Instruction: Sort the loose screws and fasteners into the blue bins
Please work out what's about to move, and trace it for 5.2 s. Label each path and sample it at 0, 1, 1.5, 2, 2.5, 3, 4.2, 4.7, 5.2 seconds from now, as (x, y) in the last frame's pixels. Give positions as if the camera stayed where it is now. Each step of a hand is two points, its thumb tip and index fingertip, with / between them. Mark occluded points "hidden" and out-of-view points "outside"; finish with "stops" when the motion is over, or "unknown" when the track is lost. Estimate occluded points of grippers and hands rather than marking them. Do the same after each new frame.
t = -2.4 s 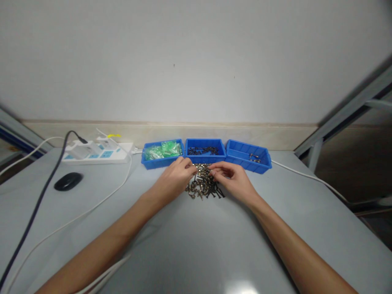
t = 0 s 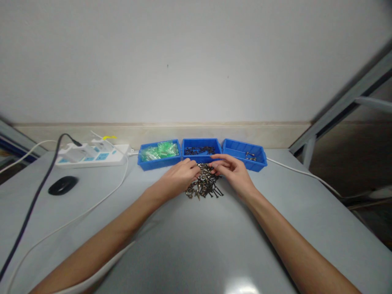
left hand: (198, 175)/(197, 177) (199, 177)/(198, 180) (196, 175)/(197, 173) (195, 176)/(198, 179) (196, 176)/(196, 178) (197, 176)/(196, 176) (191, 178)/(191, 178) (198, 191)/(201, 193) (195, 189)/(197, 189)
right hand: (213, 165)/(211, 158) (214, 157)/(215, 143) (207, 175)/(205, 168) (207, 169)/(206, 163) (215, 162)/(213, 155) (204, 182)/(200, 177) (221, 184)/(221, 179) (225, 174)/(223, 174) (216, 178)/(213, 175)

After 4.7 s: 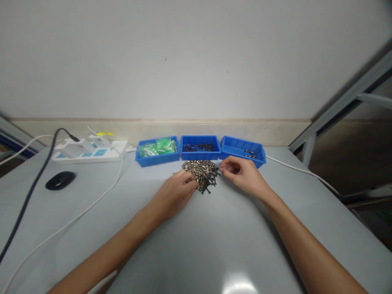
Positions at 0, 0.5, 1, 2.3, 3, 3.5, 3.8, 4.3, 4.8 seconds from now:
black screw: hidden hidden hidden hidden hidden (197, 184) (201, 180) (214, 164) hidden
left hand: (195, 188)/(198, 189) (193, 185)/(195, 186) (194, 184)/(197, 181) (190, 184)/(192, 185) (201, 193)/(203, 193) (194, 186)/(195, 187) (198, 182)/(196, 183) (199, 184)/(203, 182) (197, 184)/(198, 184)
right hand: (223, 171)/(221, 171) (213, 175)/(210, 171) (205, 170)/(204, 167) (206, 176)/(204, 170) (211, 156)/(210, 146) (208, 177)/(205, 171) (206, 183)/(201, 179) (217, 164)/(216, 160) (214, 166)/(213, 162)

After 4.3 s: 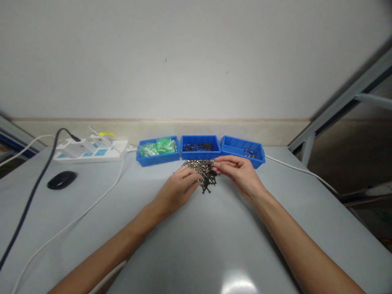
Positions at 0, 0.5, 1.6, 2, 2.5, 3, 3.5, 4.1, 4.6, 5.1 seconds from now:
small silver fastener: hidden hidden hidden hidden (195, 190) (194, 187) (200, 179) (230, 150) hidden hidden
left hand: (200, 183)/(204, 182) (197, 183)/(199, 184) (200, 181)/(200, 182) (199, 176)/(201, 177) (198, 177)/(199, 177) (192, 189)/(195, 192) (201, 180)/(189, 170) (197, 179)/(198, 180) (196, 178)/(196, 178) (198, 178)/(196, 177)
right hand: (217, 164)/(216, 160) (214, 166)/(213, 161) (228, 153)/(229, 149) (219, 161)/(217, 158) (203, 178)/(201, 172) (228, 153)/(234, 142) (202, 182)/(199, 176) (230, 153)/(232, 146) (228, 156)/(232, 143) (205, 180)/(202, 173)

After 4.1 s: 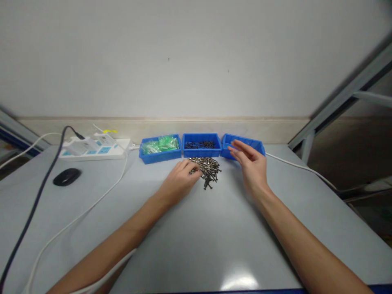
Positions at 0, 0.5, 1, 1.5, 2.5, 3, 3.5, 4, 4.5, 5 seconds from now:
black screw: hidden hidden hidden hidden hidden hidden hidden hidden (202, 172) (207, 162)
right hand: (231, 150)/(232, 143) (229, 153)/(233, 140) (207, 175)/(204, 169) (207, 176)/(204, 171) (209, 183)/(210, 177) (205, 178)/(204, 170) (208, 167)/(208, 165) (214, 159)/(214, 146) (213, 165)/(210, 157) (207, 163)/(206, 157)

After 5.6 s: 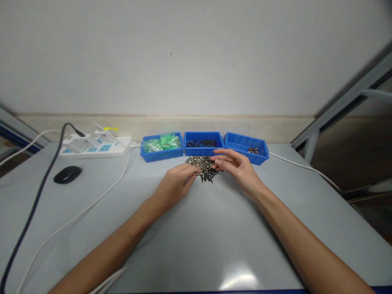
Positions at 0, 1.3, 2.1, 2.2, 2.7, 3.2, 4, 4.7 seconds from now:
black screw: hidden hidden (203, 173) (203, 172) (204, 172) (210, 146) hidden hidden
right hand: (216, 161)/(213, 152) (219, 159)/(216, 148) (214, 165)/(211, 158) (212, 168)/(210, 162) (207, 176)/(205, 170) (213, 154)/(213, 144) (219, 158)/(218, 150) (211, 172)/(208, 166)

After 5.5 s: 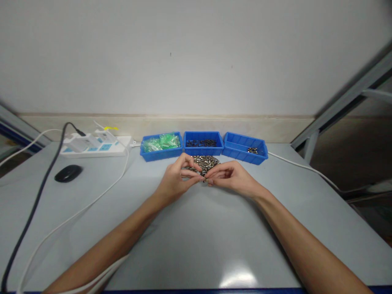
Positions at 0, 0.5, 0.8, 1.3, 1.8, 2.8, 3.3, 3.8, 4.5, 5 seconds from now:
black screw: hidden hidden hidden hidden hidden (203, 172) (210, 149) hidden hidden hidden
left hand: (204, 178)/(193, 169) (206, 185)/(213, 182) (203, 182)/(206, 183) (198, 179)/(207, 182) (196, 179)/(201, 182) (203, 175)/(201, 168) (200, 183)/(202, 182) (196, 183)/(200, 184) (196, 173)/(204, 173) (200, 173)/(195, 163)
right hand: (209, 184)/(205, 179) (212, 158)/(213, 140) (216, 162)/(216, 142) (215, 164)/(214, 147) (215, 164)/(214, 149) (206, 177)/(203, 173) (212, 153)/(211, 144) (222, 156)/(219, 148) (216, 162)/(213, 155) (206, 176)/(203, 168)

